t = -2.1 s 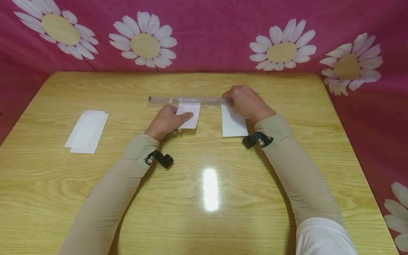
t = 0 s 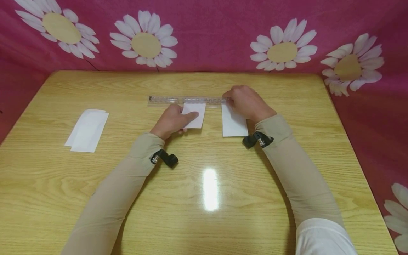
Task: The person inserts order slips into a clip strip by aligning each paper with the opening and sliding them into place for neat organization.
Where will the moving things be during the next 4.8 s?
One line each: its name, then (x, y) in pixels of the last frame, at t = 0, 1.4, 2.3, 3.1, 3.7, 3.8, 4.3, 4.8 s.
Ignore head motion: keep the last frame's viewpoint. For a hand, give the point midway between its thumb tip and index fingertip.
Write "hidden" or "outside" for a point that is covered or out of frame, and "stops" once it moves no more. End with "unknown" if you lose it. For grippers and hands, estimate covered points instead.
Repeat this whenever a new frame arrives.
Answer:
white paper order slip: (193, 115) (197, 116) (201, 116) (202, 116) (205, 116) stops
left hand: (196, 118) (200, 119) (202, 119) (204, 119) (207, 119) stops

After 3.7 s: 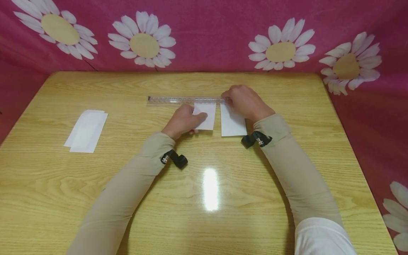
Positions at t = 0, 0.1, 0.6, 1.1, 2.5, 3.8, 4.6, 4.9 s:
left hand: (205, 119) (206, 118) (208, 119) (208, 118) (210, 119) (199, 123) (185, 117) (177, 114)

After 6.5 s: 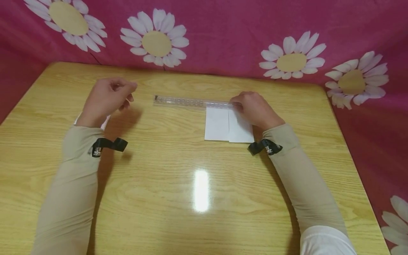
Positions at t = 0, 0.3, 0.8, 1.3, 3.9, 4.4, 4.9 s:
white paper order slip: (102, 124) (102, 124) (102, 124) (102, 124) (91, 125) (91, 121) (92, 118)
left hand: (142, 90) (136, 90) (129, 91) (118, 96) (96, 120) (96, 114) (99, 108)

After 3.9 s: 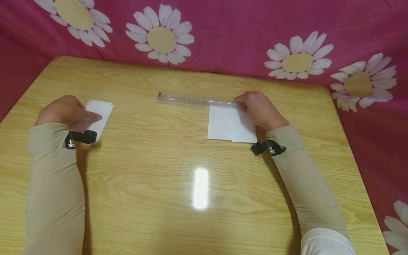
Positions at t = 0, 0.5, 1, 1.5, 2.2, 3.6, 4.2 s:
white paper order slip: (94, 120) (95, 117) (96, 114) (96, 112) (98, 108) (109, 101) (118, 100)
left hand: (100, 116) (100, 110) (102, 104) (100, 105) (100, 101) (111, 99) (120, 99)

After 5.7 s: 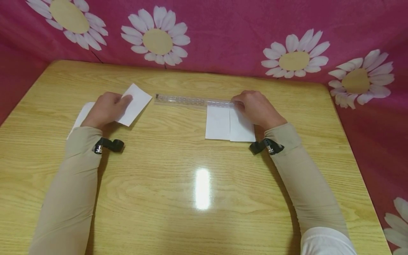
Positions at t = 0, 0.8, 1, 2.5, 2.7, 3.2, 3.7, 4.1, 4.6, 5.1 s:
white paper order slip: (133, 105) (136, 106) (137, 106) (144, 111) (146, 112) (148, 112) (150, 112) (150, 112) (152, 112) (156, 113)
left hand: (136, 103) (140, 105) (142, 104) (149, 111) (150, 111) (152, 112) (152, 114) (152, 111) (155, 112) (158, 113)

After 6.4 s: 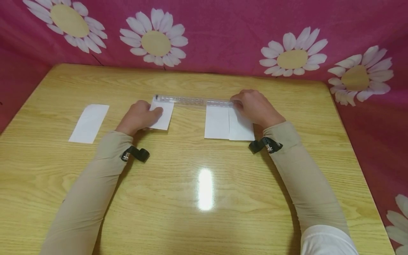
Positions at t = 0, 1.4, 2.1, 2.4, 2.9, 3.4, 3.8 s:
white paper order slip: (161, 114) (169, 114) (173, 115) (174, 115) (177, 115) (180, 115) (182, 116)
left hand: (163, 114) (171, 115) (174, 116) (176, 116) (178, 116) (181, 115) (182, 114)

